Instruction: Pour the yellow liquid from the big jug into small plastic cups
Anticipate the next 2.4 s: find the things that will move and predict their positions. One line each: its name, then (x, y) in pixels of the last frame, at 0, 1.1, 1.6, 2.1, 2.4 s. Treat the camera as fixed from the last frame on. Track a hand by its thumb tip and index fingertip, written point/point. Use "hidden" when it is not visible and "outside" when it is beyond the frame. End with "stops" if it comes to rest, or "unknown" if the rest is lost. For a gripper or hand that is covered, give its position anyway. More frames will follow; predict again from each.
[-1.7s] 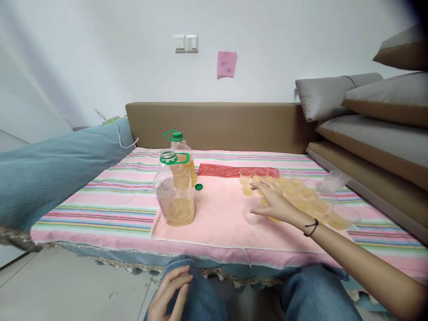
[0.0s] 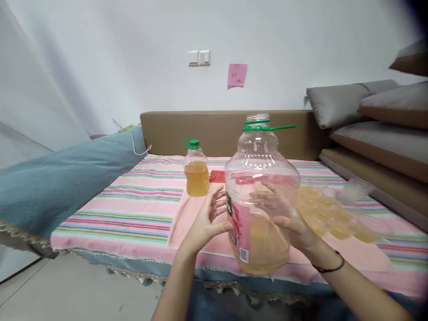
large uncapped clear jug with green handle: (261, 201) (405, 315) (401, 307) (399, 300) (399, 297)
left hand: (235, 226)/(226, 189) (363, 317)/(305, 246) outside/(313, 251) (363, 310)/(312, 250) (362, 306)/(310, 251)
right hand: (271, 215)/(262, 182) (407, 293)/(375, 251) (399, 280)/(368, 246) unknown

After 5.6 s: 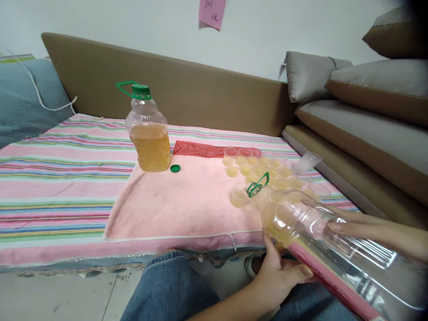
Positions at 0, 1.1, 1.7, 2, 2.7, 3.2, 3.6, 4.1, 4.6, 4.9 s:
large uncapped clear jug with green handle: (331, 250) (232, 186) (148, 173) (145, 168) stops
small clear plastic cup: (239, 195) (239, 195) (239, 195) (239, 195) (238, 195) (237, 187) (237, 180) stops
left hand: (312, 271)/(268, 221) (182, 200)/(170, 184) (123, 213)/(118, 203) (142, 214)/(143, 208) (230, 207)/(228, 198) stops
right hand: (330, 222)/(310, 208) (244, 197)/(242, 164) (149, 191)/(166, 159) (173, 196)/(190, 156) (246, 201)/(234, 176) (246, 189)/(238, 163) (241, 181)/(240, 156) (239, 181)/(241, 153) stops

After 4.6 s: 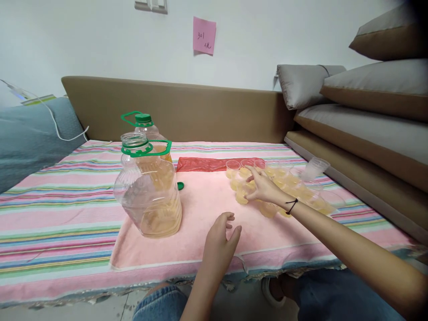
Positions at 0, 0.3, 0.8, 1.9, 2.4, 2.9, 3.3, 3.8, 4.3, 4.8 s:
small clear plastic cup: hidden hidden hidden hidden hidden (319, 163) (326, 155) (279, 195) (295, 191) (275, 213)
right hand: (246, 196)/(244, 168) (246, 196)/(244, 166) (280, 166)/(285, 144) (315, 158)/(329, 151) unknown

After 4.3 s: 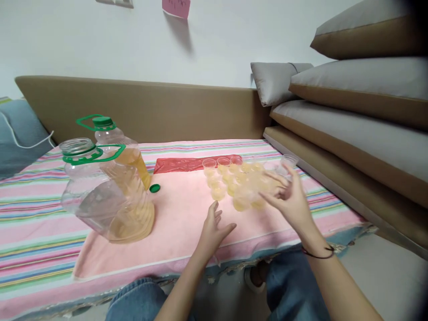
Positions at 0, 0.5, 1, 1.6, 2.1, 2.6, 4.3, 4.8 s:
large uncapped clear jug with green handle: (108, 198) (108, 198) (108, 198) (108, 198) (108, 198) (117, 206) (303, 276) (308, 274)
small clear plastic cup: (257, 188) (241, 210) (223, 215) stops
left hand: (232, 222)/(219, 203) (229, 226)/(220, 209) (224, 223)/(215, 207) (203, 229)/(198, 211) (92, 252)/(69, 246) (102, 247)/(85, 237) (276, 299)/(259, 239) (276, 290)/(258, 233)
right hand: (259, 195)/(279, 164) (244, 214)/(261, 180) (223, 219)/(233, 188) (220, 213)/(229, 183) (124, 231)/(148, 187) (102, 231)/(136, 185) (308, 267)/(289, 230) unknown

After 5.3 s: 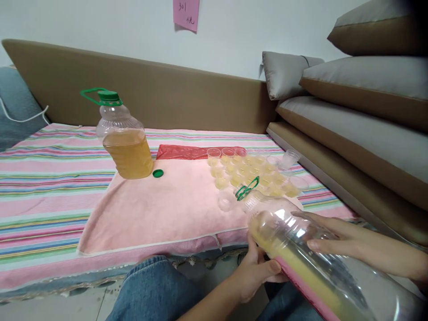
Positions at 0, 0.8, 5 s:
large uncapped clear jug with green handle: (318, 260) (314, 254) (293, 244)
left hand: (280, 266)/(264, 224) (280, 266)/(269, 227) (260, 247)/(251, 216)

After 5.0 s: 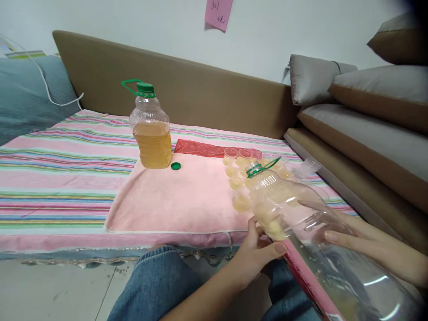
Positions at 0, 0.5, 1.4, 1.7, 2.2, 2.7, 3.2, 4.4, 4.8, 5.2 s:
large uncapped clear jug with green handle: (321, 248) (251, 202) (138, 170) (140, 163) stops
small clear plastic cup: (242, 201) (242, 201) (242, 201) (242, 201) (242, 201) (242, 198) (244, 193) stops
left hand: (287, 245)/(271, 216) (195, 211)/(199, 192) (126, 204)/(111, 201) (132, 203)/(105, 202) (227, 209)/(222, 200) (250, 202)/(231, 182) (253, 196)/(235, 180) (253, 197)/(235, 179) (238, 201)/(226, 186) (242, 198)/(223, 183)
right hand: (318, 230)/(301, 204) (266, 214)/(258, 173) (136, 194)/(163, 156) (156, 206)/(178, 155) (272, 204)/(270, 208) (266, 205)/(259, 199) (259, 205)/(254, 195) (256, 208)/(253, 195) (275, 206)/(270, 203) (345, 177)/(340, 175)

